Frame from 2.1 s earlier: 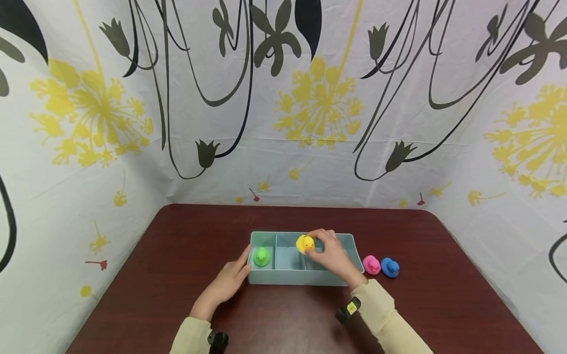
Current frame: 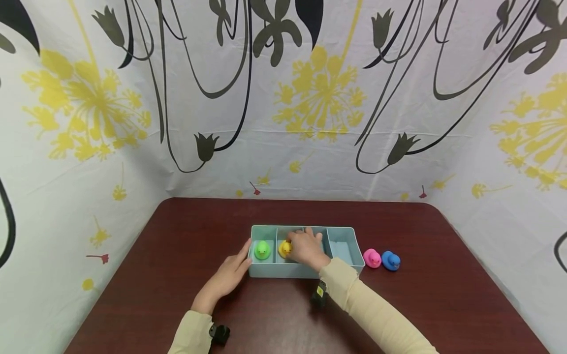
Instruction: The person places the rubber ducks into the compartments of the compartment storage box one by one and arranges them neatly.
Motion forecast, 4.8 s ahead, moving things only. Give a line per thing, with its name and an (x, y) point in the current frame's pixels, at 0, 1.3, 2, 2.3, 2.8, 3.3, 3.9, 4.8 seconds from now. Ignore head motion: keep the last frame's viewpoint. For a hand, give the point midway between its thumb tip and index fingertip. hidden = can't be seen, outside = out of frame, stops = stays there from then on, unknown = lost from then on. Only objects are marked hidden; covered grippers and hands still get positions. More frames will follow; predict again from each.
right hand: (291, 252) (303, 235) (319, 234) (325, 234) (335, 233) (347, 233) (363, 235) (391, 246)

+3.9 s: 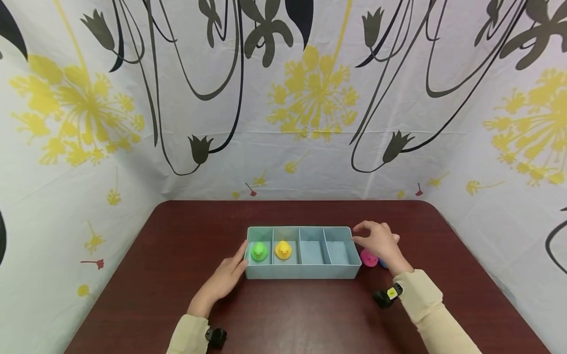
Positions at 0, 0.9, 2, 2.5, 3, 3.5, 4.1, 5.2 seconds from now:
blue rubber duck: (384, 263) (384, 263) (384, 263) (386, 257) (387, 253) (384, 249) (379, 245) (358, 239)
right hand: (359, 234) (387, 245) (393, 260) (395, 260) (396, 255) (394, 251) (390, 247) (368, 240)

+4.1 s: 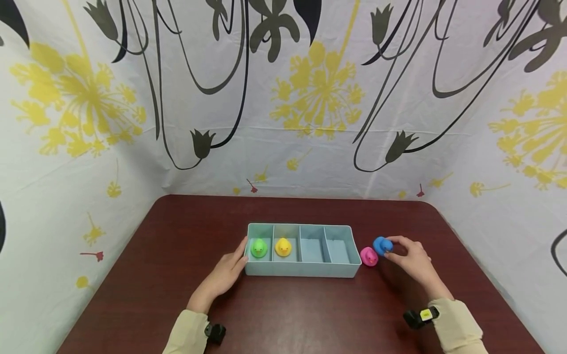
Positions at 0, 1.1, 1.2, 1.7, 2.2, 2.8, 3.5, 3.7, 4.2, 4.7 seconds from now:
blue rubber duck: (383, 246) (361, 239) (358, 238) (344, 238) (329, 240) (321, 240) (313, 241) (311, 244) (310, 247) (309, 248)
right hand: (391, 247) (369, 240) (367, 239) (352, 239) (336, 242) (328, 242) (319, 244) (317, 245) (315, 248) (315, 250)

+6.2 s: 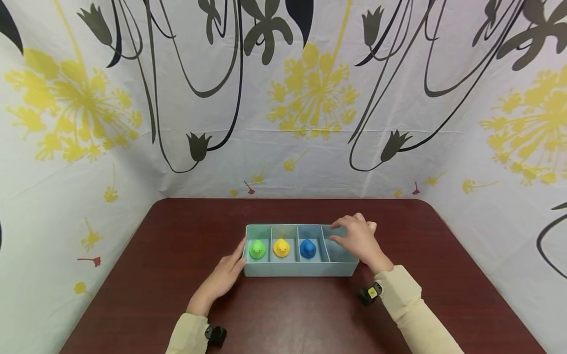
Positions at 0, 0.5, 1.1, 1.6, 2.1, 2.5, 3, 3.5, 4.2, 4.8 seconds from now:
pink rubber duck: (366, 254) (366, 254) (366, 254) (367, 254) (367, 254) (368, 249) (367, 237) (356, 232) (338, 243) (336, 247)
right hand: (335, 234) (357, 237) (372, 247) (372, 253) (373, 254) (373, 250) (373, 239) (361, 235) (343, 247) (342, 249)

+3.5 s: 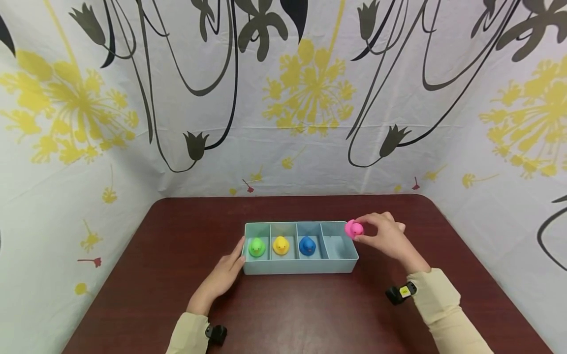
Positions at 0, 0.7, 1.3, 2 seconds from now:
pink rubber duck: (354, 229) (336, 241) (335, 245) (335, 246)
right hand: (360, 232) (342, 244) stops

